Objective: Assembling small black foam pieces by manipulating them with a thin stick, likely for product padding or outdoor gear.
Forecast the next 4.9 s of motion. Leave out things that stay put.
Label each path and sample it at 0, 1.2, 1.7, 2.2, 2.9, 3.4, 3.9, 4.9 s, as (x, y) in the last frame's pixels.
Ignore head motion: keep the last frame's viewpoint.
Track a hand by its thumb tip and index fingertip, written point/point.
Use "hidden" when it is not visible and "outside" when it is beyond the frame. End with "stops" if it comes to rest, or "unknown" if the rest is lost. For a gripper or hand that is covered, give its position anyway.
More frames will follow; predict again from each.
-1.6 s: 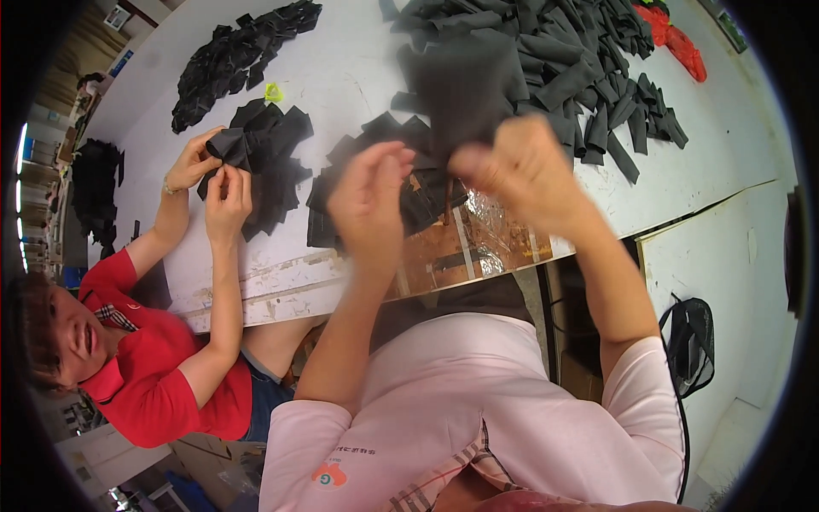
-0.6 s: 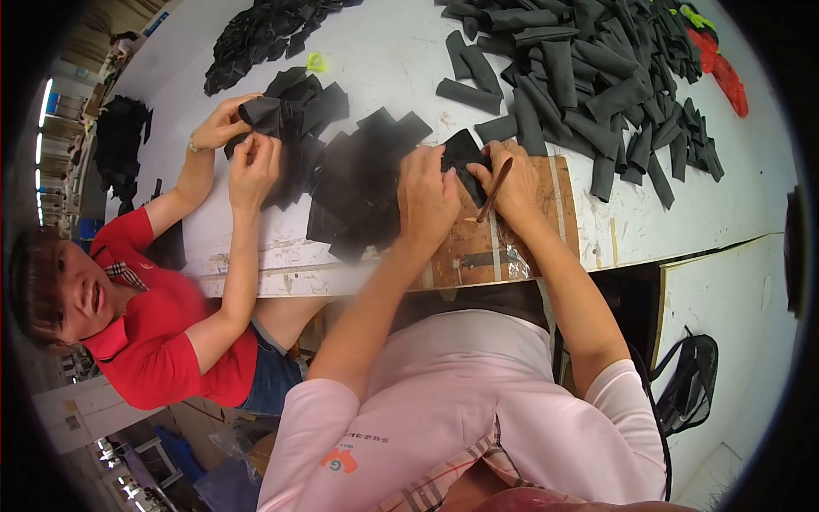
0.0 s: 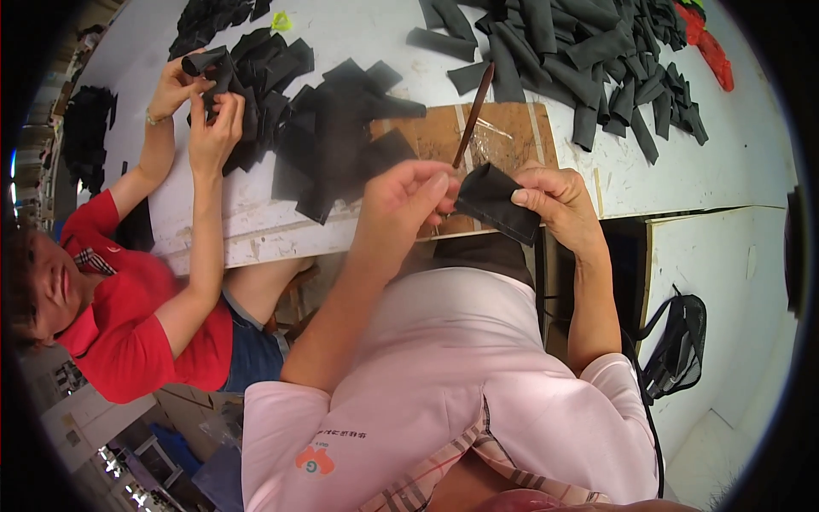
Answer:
black stitched fabric sleeve: (498, 204) (424, 202) (426, 166) (430, 242) (442, 216) (455, 209) (485, 107) (443, 90)
left hand: (438, 177)/(447, 170) (406, 198)/(400, 193) (397, 205)/(396, 188) (410, 267)/(425, 196) (425, 210)/(421, 179) (446, 202)/(459, 186) (429, 83)/(473, 42) (400, 77)/(434, 53)
right hand: (514, 193)/(509, 189) (437, 198)/(436, 192) (430, 203)/(429, 212) (437, 222)/(438, 228) (451, 198)/(455, 211) (473, 188)/(478, 200) (504, 72)/(509, 100) (463, 68)/(467, 102)

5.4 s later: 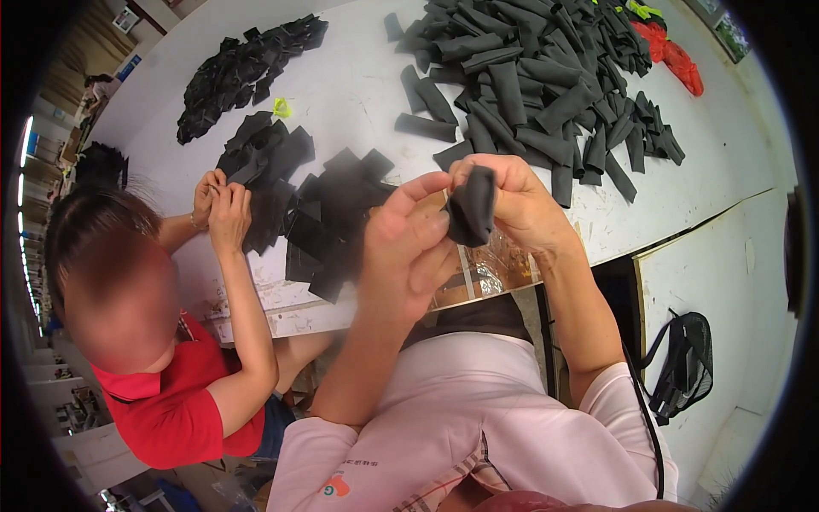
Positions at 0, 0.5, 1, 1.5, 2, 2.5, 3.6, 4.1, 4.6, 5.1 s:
black stitched fabric sleeve: (471, 206) (462, 214) (451, 201) (468, 200) (435, 198) (456, 206) (475, 199) (480, 197) (479, 182) hidden
left hand: (433, 215)/(442, 186) (452, 202)/(458, 184) (431, 212)/(429, 195) (488, 210)/(488, 200) (383, 186)/(409, 173) (443, 187)/(447, 175) (467, 181)/(465, 180) (468, 184)/(466, 183) (450, 201)/(449, 199) (332, 262)/(333, 264)
right hand: (463, 181)/(466, 205) (465, 191)/(461, 201) (453, 223)/(469, 216) (455, 229)/(464, 222) (441, 228)/(460, 226) (464, 240)/(475, 245) (481, 226)/(485, 233) (477, 231)/(481, 202) (482, 202)/(482, 201) (532, 89)/(531, 91)

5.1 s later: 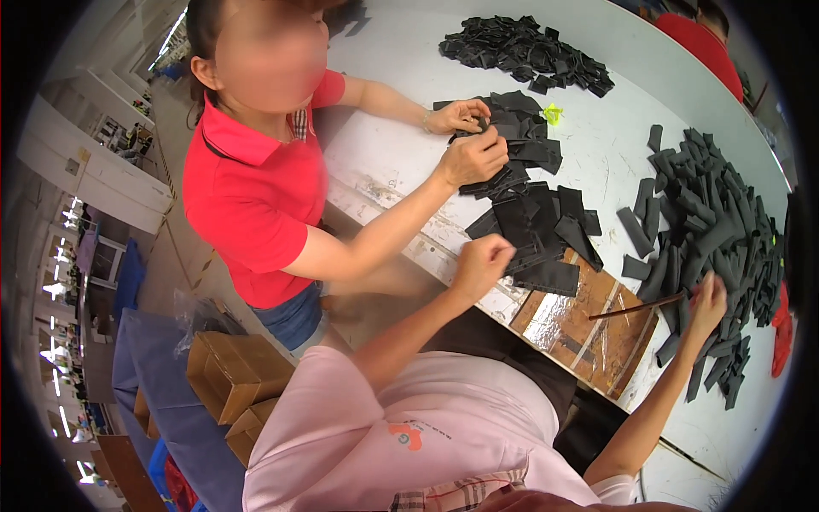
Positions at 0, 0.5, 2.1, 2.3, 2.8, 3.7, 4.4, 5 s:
left hand: (509, 252)/(507, 254) (460, 241)/(459, 241) (462, 238)/(461, 239) (461, 237)/(460, 239) (461, 238)/(460, 239) (461, 238)/(459, 240) (515, 188)/(505, 152) (466, 232)/(465, 220)
right hand: (710, 272)/(706, 272) (649, 314)/(653, 311) stops

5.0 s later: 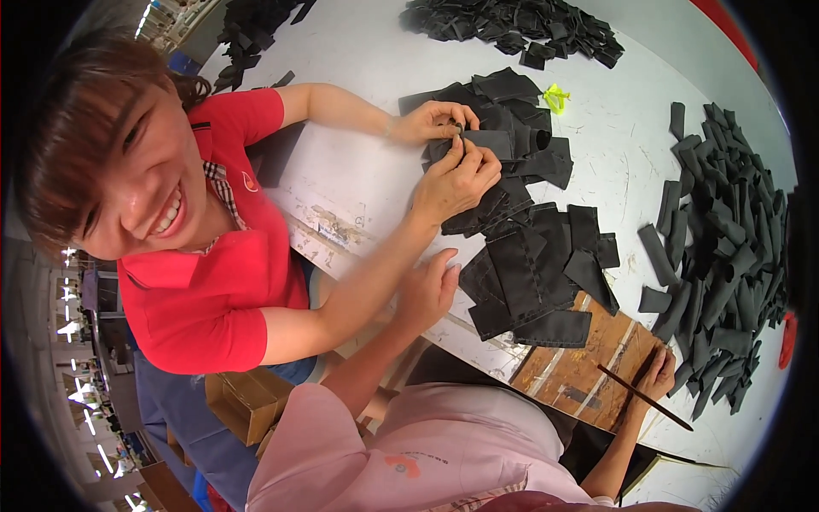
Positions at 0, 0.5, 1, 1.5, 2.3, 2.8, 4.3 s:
left hand: (455, 271)/(453, 256) (454, 270)/(452, 257) (453, 270)/(451, 256) (451, 268)/(451, 255) (451, 268)/(450, 256) (456, 272)/(454, 258) (499, 266)/(480, 208)

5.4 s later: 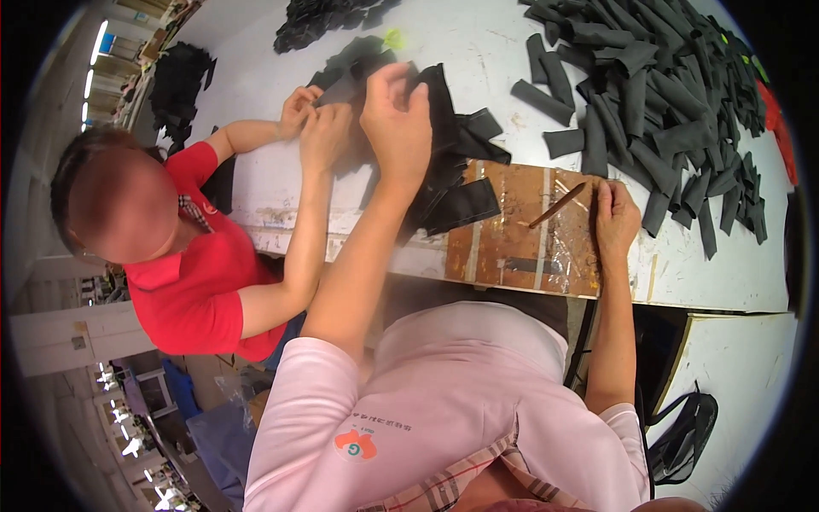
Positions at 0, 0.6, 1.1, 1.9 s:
black stitched fabric sleeve: (436, 108) (391, 167) (429, 218) (451, 216)
left hand: (420, 88)/(408, 74) (432, 147)/(430, 147) (422, 166)/(428, 163) (411, 209)/(410, 199)
right hand: (605, 184)/(604, 188) (617, 182)/(614, 188) (498, 268)/(507, 258) (437, 217)/(459, 224)

